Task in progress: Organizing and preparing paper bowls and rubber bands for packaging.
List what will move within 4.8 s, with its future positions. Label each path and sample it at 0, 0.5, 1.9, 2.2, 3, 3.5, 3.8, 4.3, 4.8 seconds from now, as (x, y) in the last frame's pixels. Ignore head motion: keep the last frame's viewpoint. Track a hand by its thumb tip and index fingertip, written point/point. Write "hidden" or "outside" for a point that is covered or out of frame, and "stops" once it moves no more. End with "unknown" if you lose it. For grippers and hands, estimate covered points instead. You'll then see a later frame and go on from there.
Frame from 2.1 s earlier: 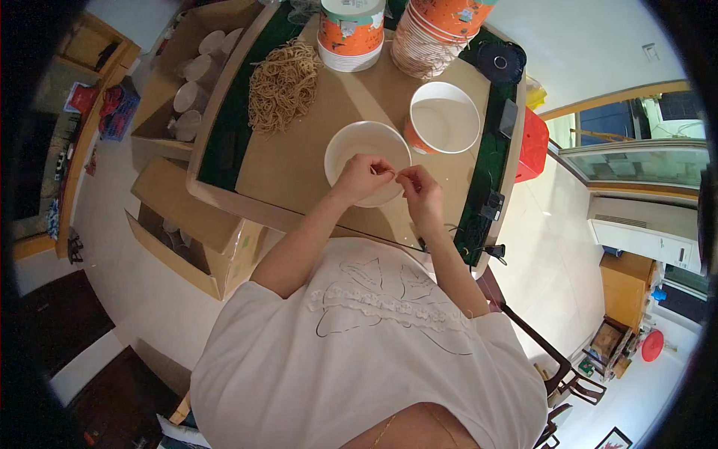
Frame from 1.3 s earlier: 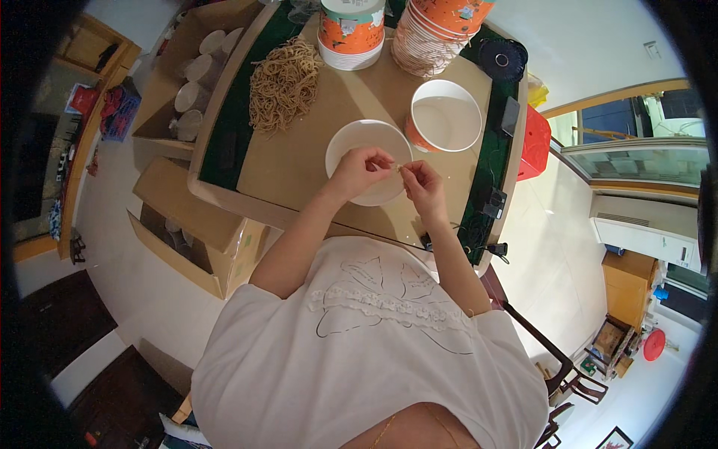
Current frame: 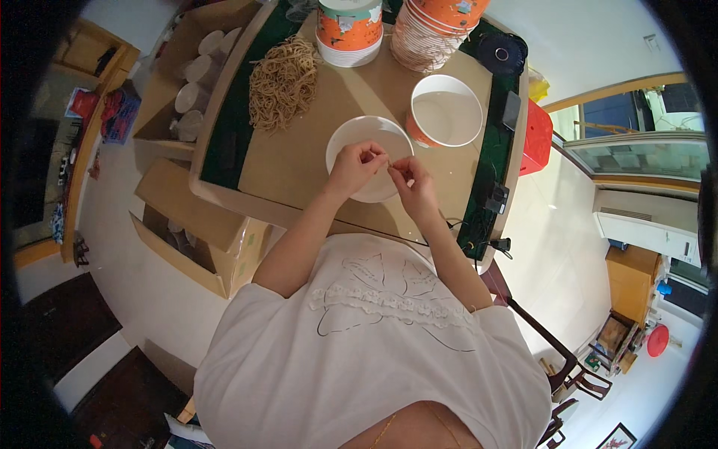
orange paper bowl with white inside: (369, 158) (372, 165) (375, 167) (375, 167) (375, 167) (375, 165) (371, 163) (353, 153) (370, 183)
piece of tan twine: (388, 164) (389, 167) (394, 165) (390, 164) (401, 169) (417, 187) (403, 174) (413, 172) (351, 139)
left hand: (385, 158)/(383, 159) (387, 162)/(387, 162) (390, 158)/(387, 161) (388, 155)/(383, 158) (390, 166)/(386, 163) (411, 188)/(407, 188) (387, 168)/(388, 167) (409, 173)/(407, 174) (304, 133)/(310, 139)
right hand: (390, 173)/(396, 169) (390, 175)/(394, 171) (395, 168)/(398, 166) (392, 171)/(396, 170) (407, 172)/(410, 168) (414, 188)/(416, 184) (415, 186)/(417, 183) (386, 177)/(402, 159) (401, 152)/(396, 141)

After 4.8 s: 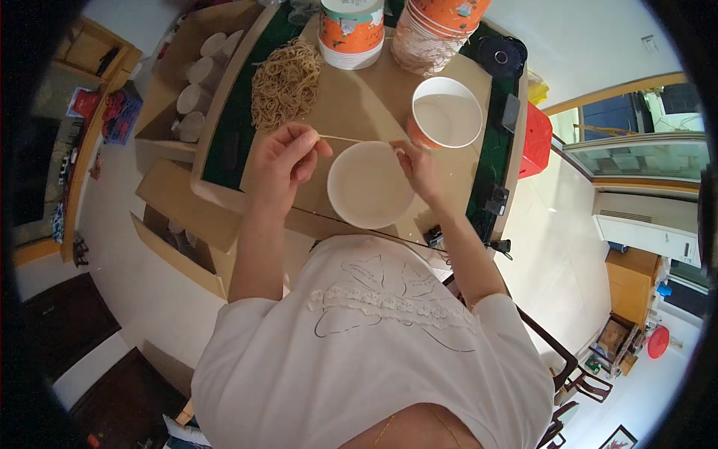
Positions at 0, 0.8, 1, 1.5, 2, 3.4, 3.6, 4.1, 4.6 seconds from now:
orange paper bowl with white inside: (371, 184) (396, 171) stops
piece of tan twine: (353, 139) (383, 200) (380, 199) (381, 183) (393, 184) (409, 204) (410, 204) (411, 210) (410, 215)
left hand: (308, 132)/(314, 138) (374, 218)/(379, 221) (379, 232)/(380, 233) (399, 220)/(401, 218) (401, 214)/(392, 218) (409, 197)/(407, 195) (407, 194)/(406, 192) (403, 208)/(414, 200) (405, 212)/(406, 211)
right hand: (402, 154)/(397, 143) (419, 221)/(409, 218) (423, 209)/(421, 200) (405, 227)/(408, 213) (407, 223)/(409, 222) (414, 210)/(416, 203) (421, 204)/(421, 201) (429, 213)/(424, 215) (419, 216)/(414, 221)

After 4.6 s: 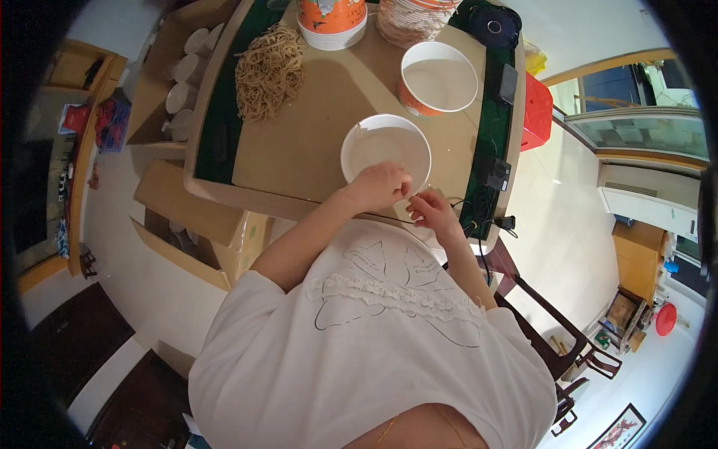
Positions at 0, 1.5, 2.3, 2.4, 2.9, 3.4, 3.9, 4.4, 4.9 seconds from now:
piece of tan twine: (407, 195) (407, 175) (413, 154) (414, 156) (412, 173) (407, 174) (427, 178) (407, 218) (411, 206)
left hand: (401, 192)/(402, 191) (407, 165)/(409, 164) (390, 141)/(393, 144) (383, 135)/(389, 140) (405, 168)/(398, 188) (403, 182)/(400, 177) (414, 186)/(420, 178) (406, 211)/(411, 193) (414, 186)/(408, 192)
right hand: (416, 196)/(412, 201) (399, 196)/(401, 197) (419, 163)/(420, 163) (421, 163)/(422, 163) (415, 178)/(415, 173) (418, 182)/(416, 176) (437, 176)/(436, 176) (425, 203)/(422, 204) (426, 205)/(425, 205)

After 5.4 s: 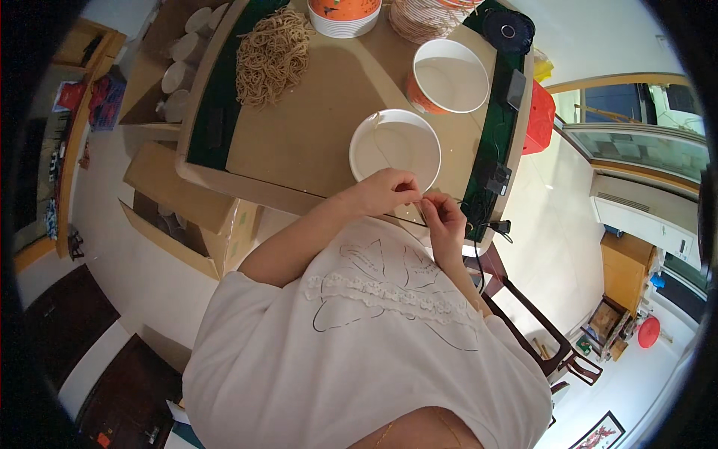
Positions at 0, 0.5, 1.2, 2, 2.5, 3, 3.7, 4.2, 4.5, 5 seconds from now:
piece of tan twine: (418, 204) (419, 207) (403, 218) (403, 217) (414, 203) (412, 205) (414, 205) (414, 201) (413, 204) (407, 197)
left hand: (419, 198)/(413, 201) (427, 196)/(432, 185) (403, 194)/(405, 191) (408, 199)/(406, 196) (418, 189)/(410, 192) (418, 194)/(411, 213) (417, 199)/(410, 211) (412, 193)/(406, 199) (412, 201)/(406, 214) (405, 203)/(405, 191)

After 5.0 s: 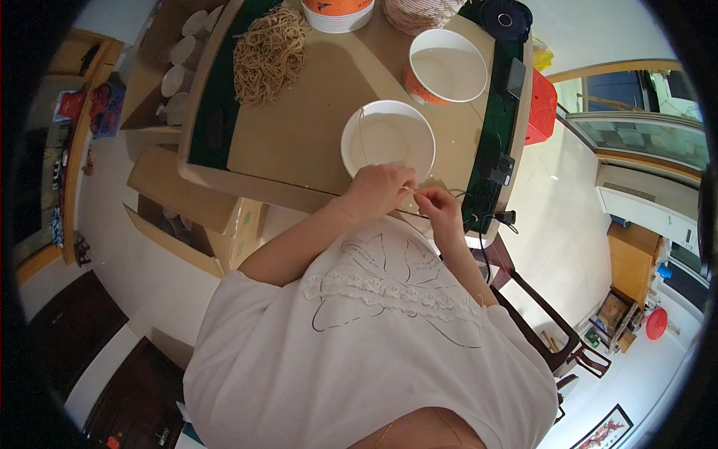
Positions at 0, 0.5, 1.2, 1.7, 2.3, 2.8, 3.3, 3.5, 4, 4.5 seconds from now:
orange paper bowl with white inside: (388, 146) (376, 135) (394, 137) (385, 180) (385, 160) (375, 172) (378, 152) (374, 148) (369, 133) (361, 133)
piece of tan twine: (408, 190) (412, 155) (416, 157) (421, 168) (412, 160) (401, 147) (391, 145) (385, 137) (389, 127) (394, 126)
left hand: (407, 195)/(406, 184) (399, 169)/(401, 156) (412, 160)/(419, 156) (417, 173)/(414, 170) (407, 156)/(403, 158) (399, 149)/(398, 149) (381, 147)/(380, 148) (379, 141)/(377, 139) (398, 142)/(398, 143) (390, 130)/(390, 122)
right hand: (417, 197)/(417, 196) (413, 159)/(417, 159) (421, 162)/(426, 160) (427, 170)/(425, 168) (419, 164)/(414, 157) (410, 158)/(405, 151) (409, 151)/(410, 150) (397, 144)/(398, 141) (399, 128)/(399, 126) (404, 120)/(403, 120)

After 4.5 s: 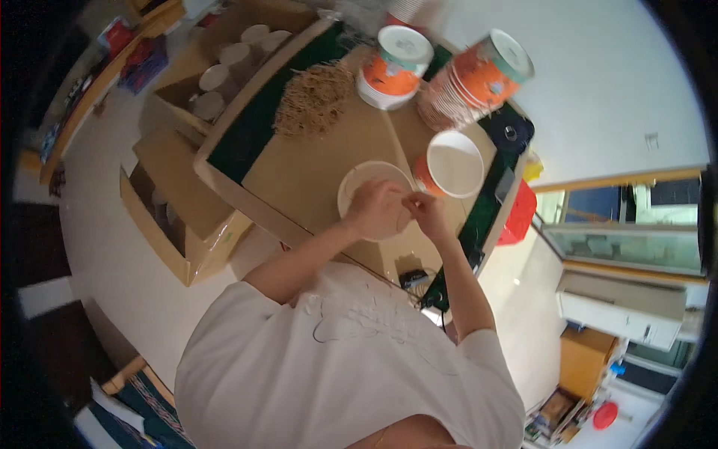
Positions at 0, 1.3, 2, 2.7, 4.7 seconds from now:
piece of tan twine: (402, 202) (377, 212) (401, 216) (397, 213) (393, 221)
right hand: (409, 200)/(408, 199) (406, 208)/(408, 208) (404, 210)/(406, 208) (403, 219)/(403, 214) (399, 225)/(406, 223)

